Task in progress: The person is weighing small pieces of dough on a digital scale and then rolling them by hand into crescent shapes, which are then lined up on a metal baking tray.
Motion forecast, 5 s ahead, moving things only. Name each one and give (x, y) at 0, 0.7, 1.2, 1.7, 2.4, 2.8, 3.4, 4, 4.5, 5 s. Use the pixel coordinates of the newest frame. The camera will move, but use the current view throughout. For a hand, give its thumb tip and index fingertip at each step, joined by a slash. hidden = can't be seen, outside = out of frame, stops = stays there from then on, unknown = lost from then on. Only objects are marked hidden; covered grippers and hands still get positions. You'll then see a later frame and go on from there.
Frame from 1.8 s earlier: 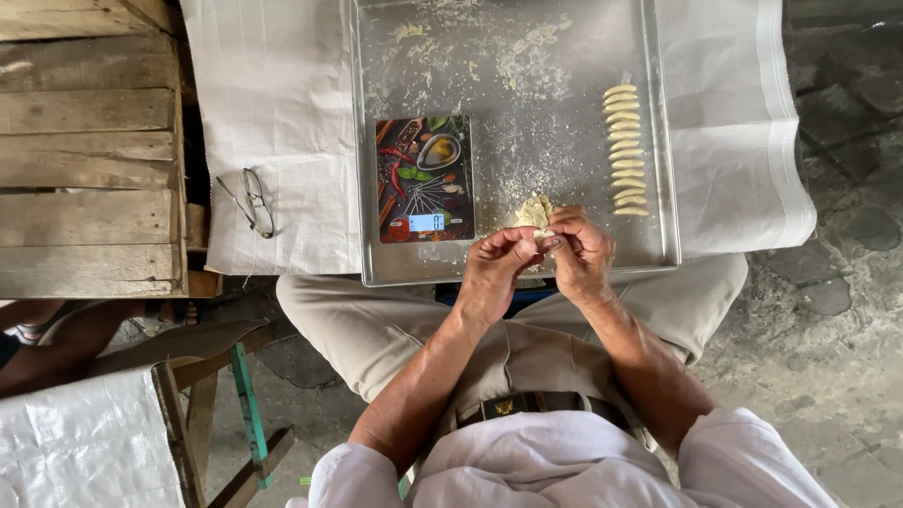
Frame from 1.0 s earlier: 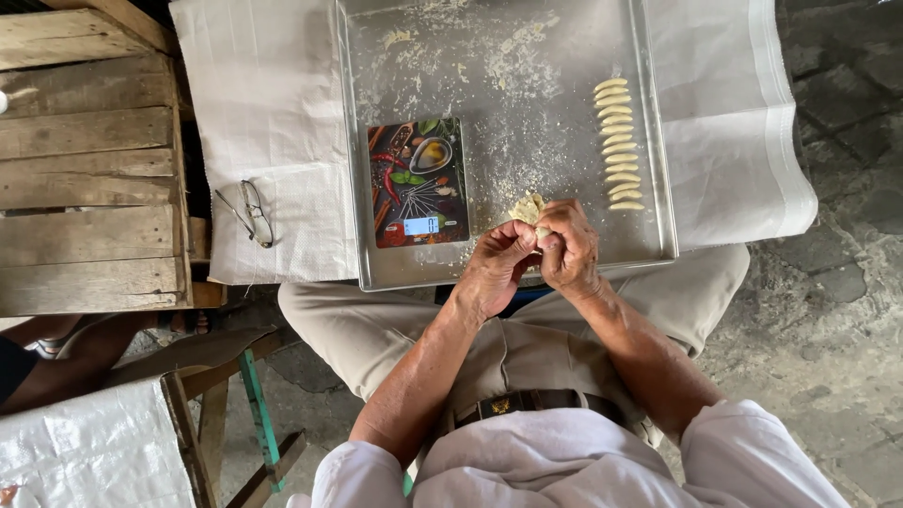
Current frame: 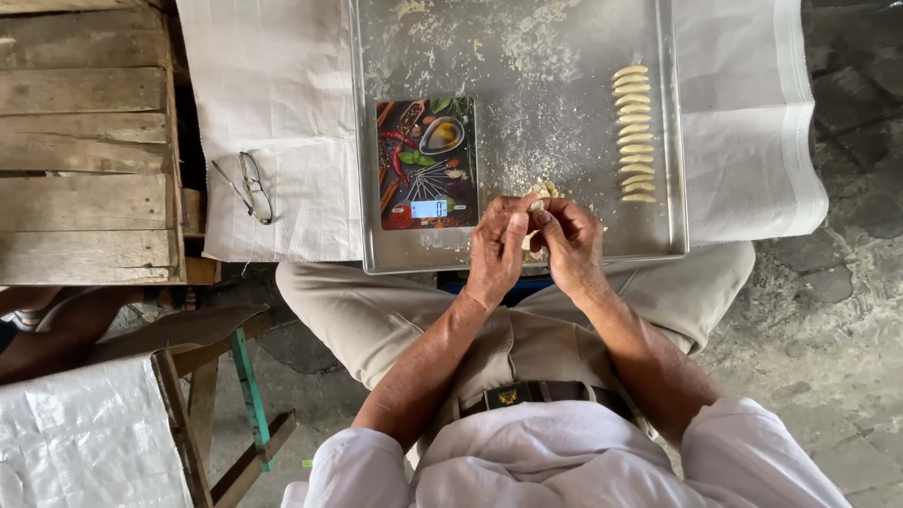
small dough piece: (536, 206) (543, 217) (542, 214) (540, 211) (535, 213) (536, 224) (529, 219) (532, 219) (536, 225) (519, 222)
left hand: (519, 211)/(536, 193) (540, 214)/(544, 202) (533, 221)/(536, 211) (527, 208)/(531, 208) (533, 217)/(539, 216) (522, 216)/(530, 215) (525, 218)/(536, 221) (515, 223)/(528, 213) (530, 224)/(533, 219) (524, 229)/(524, 212)
right hand: (535, 210)/(531, 209) (541, 213)/(537, 214) (546, 216)/(547, 208) (548, 206)/(539, 207) (543, 215)/(540, 212) (536, 220)/(537, 215) (534, 221)/(530, 216) (533, 227)/(532, 207) (522, 230)/(534, 217) (525, 238)/(524, 218)

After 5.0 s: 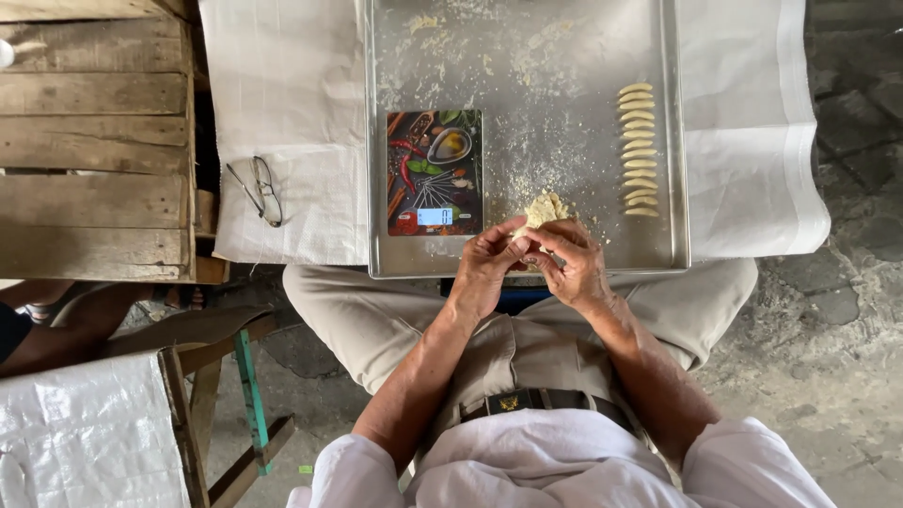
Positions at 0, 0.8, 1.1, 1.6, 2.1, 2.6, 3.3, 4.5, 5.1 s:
small dough piece: (523, 233) (527, 230) (534, 239) (536, 227) (530, 231) (533, 237) (527, 239) (538, 240) (492, 244)
left hand: (529, 240)/(530, 224) (525, 230)/(535, 225) (531, 237)/(543, 236) (534, 230)/(536, 219) (528, 231)/(534, 220) (531, 240)/(533, 237) (524, 238)/(525, 231) (537, 243)/(533, 236) (489, 229)/(499, 234)
right hand: (529, 249)/(529, 229) (537, 239)/(531, 233) (533, 243)/(536, 233) (542, 232)/(538, 227) (542, 234)/(541, 220) (540, 237)/(541, 231) (535, 244)/(532, 236) (546, 234)/(540, 237) (540, 242)/(530, 218)

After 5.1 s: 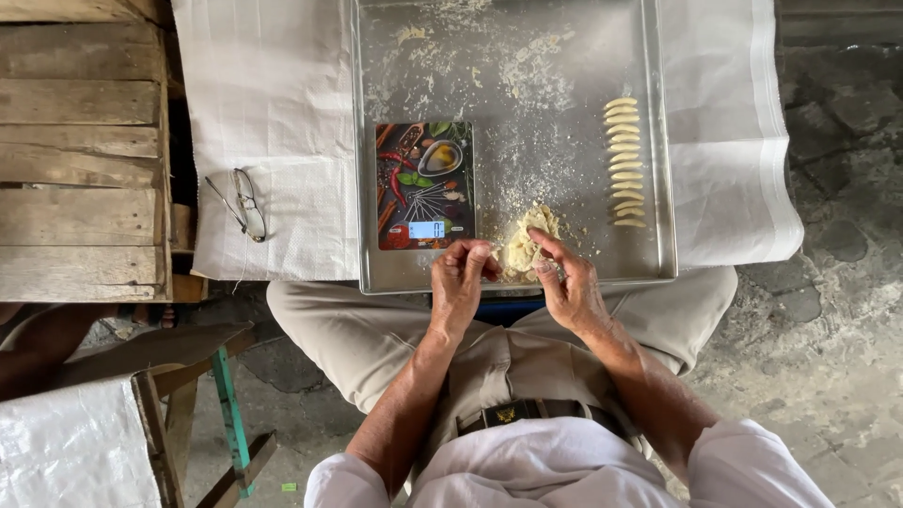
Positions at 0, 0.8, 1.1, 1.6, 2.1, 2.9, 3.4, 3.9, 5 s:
small dough piece: (490, 260) (528, 257) (522, 261) (532, 262) (533, 263) (516, 259) (521, 264) (530, 263) (519, 256)
left hand: (486, 245)/(496, 249) (520, 258)/(523, 249) (527, 269)/(522, 252) (534, 265)/(537, 260) (531, 265)/(528, 250) (517, 260)/(517, 245) (522, 263)/(524, 261) (530, 266)/(530, 256) (512, 261)/(512, 250)
right hand: (538, 257)/(527, 233) (534, 257)/(528, 247) (535, 260)/(533, 250) (543, 255)/(537, 254) (539, 257)/(535, 251) (530, 257)/(532, 243) (532, 261)/(538, 243) (542, 260)/(542, 257) (534, 255)/(530, 249)

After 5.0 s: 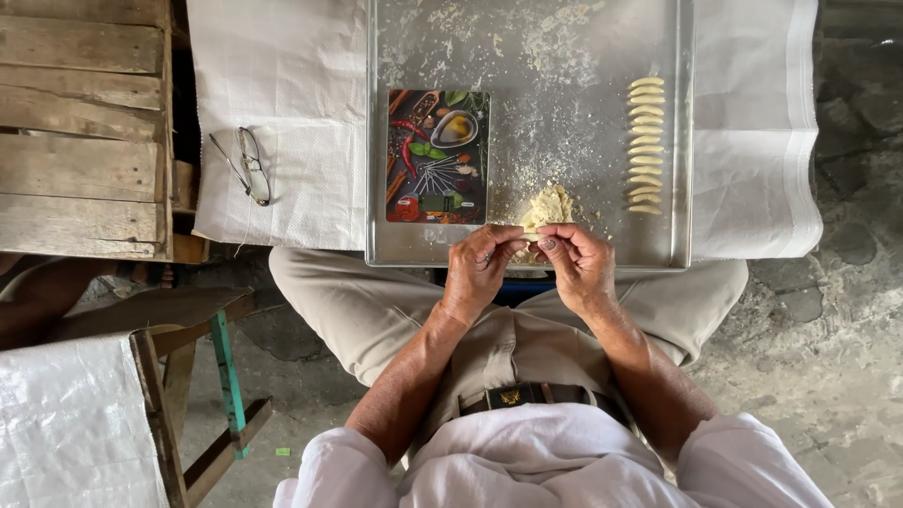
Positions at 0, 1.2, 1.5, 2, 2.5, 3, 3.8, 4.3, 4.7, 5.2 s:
small dough piece: (531, 236) hidden hidden (517, 226) (516, 228) (544, 208) (552, 192) (619, 85) (608, 91) (606, 87)
left hand: (523, 240)/(524, 229) (540, 215)/(571, 179) (490, 211)/(550, 180) (455, 195)/(523, 164) (459, 200)/(527, 159) (527, 211)/(540, 195) (549, 228)/(552, 205) (487, 246)/(493, 233) stops
right hand: (545, 235)/(542, 229) (571, 206)/(590, 123) (508, 235)/(524, 154) (623, 203)/(575, 153) (522, 228)/(521, 216) (551, 219)/(548, 205) (572, 199)/(568, 195) (634, 92)/(634, 88) (640, 86)/(634, 78) (617, 88)/(621, 86)

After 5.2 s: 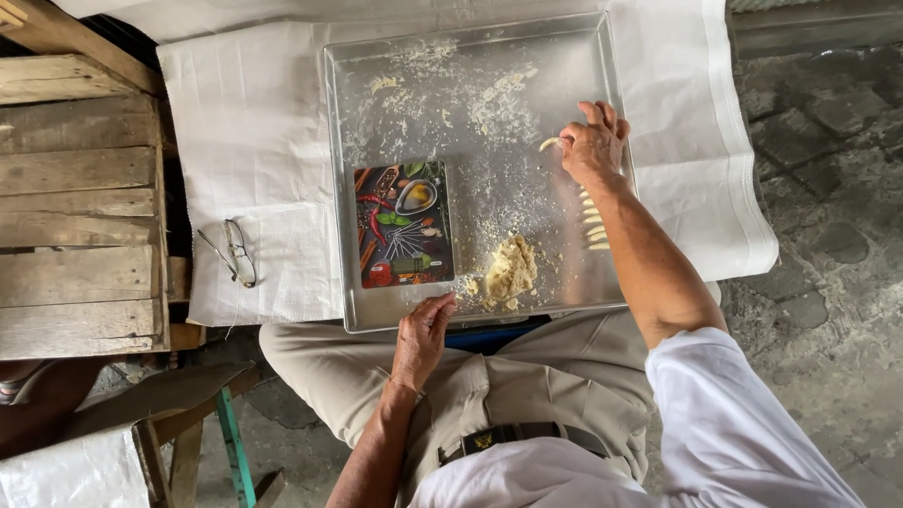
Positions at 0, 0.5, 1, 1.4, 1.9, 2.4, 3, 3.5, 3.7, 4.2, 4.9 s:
small dough piece: hidden hidden hidden hidden hidden hidden hidden hidden hidden (517, 274) (503, 298)
left hand: (450, 305)/(457, 294) (487, 298)/(492, 284) (496, 298)/(494, 273) (507, 297)/(499, 261) (509, 288)/(506, 252) (509, 284)/(506, 259) (513, 278)/(509, 260) (510, 280)/(507, 259) (507, 276)/(506, 257) (526, 286)/(518, 254) (519, 296)/(517, 276)
right hand: (562, 141)/(565, 138) (536, 192)/(542, 178) (515, 255)/(533, 226) (511, 206)/(498, 192) (525, 268)/(525, 242) (516, 279)/(513, 267) (516, 271)/(516, 268) (527, 275)/(523, 274) (523, 270)/(522, 266) (523, 271)/(522, 257) (507, 284)/(510, 283)

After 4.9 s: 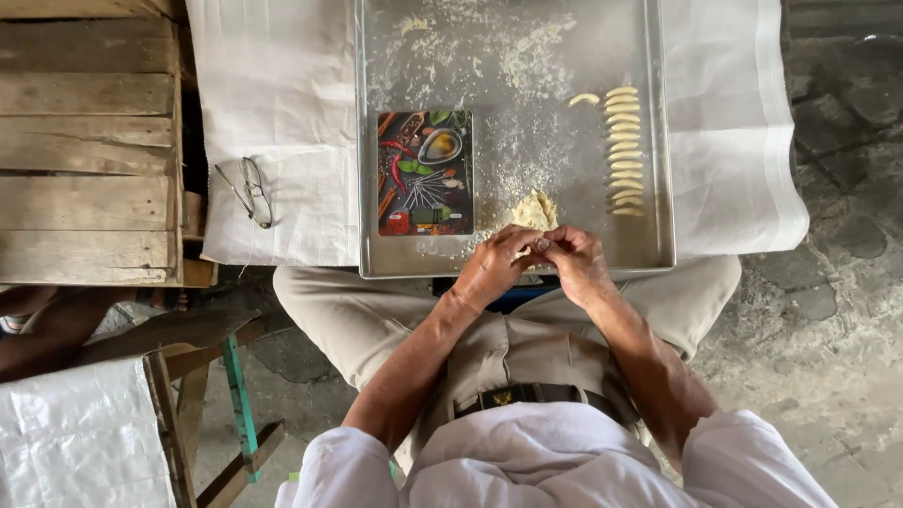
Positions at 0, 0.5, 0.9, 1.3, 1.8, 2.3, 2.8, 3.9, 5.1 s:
small dough piece: (526, 251) (527, 252) (488, 217) (427, 176) (427, 169) (427, 169) (427, 169) (524, 250) (426, 183)
left hand: (541, 251)/(542, 230) (524, 244)/(526, 238) (495, 220)/(491, 213) (429, 175)/(423, 170) (376, 174)/(362, 146) (366, 176)/(361, 150) (372, 175)/(369, 153) (524, 251)/(525, 242) (368, 178)/(359, 149)
right hand: (530, 239)/(533, 238) (530, 241)/(526, 252) (545, 233)/(541, 234) (546, 235)/(541, 231) (543, 229)/(540, 228) (545, 228)/(542, 226) (545, 226)/(542, 223) (527, 252)/(520, 249) (572, 217)/(566, 208)

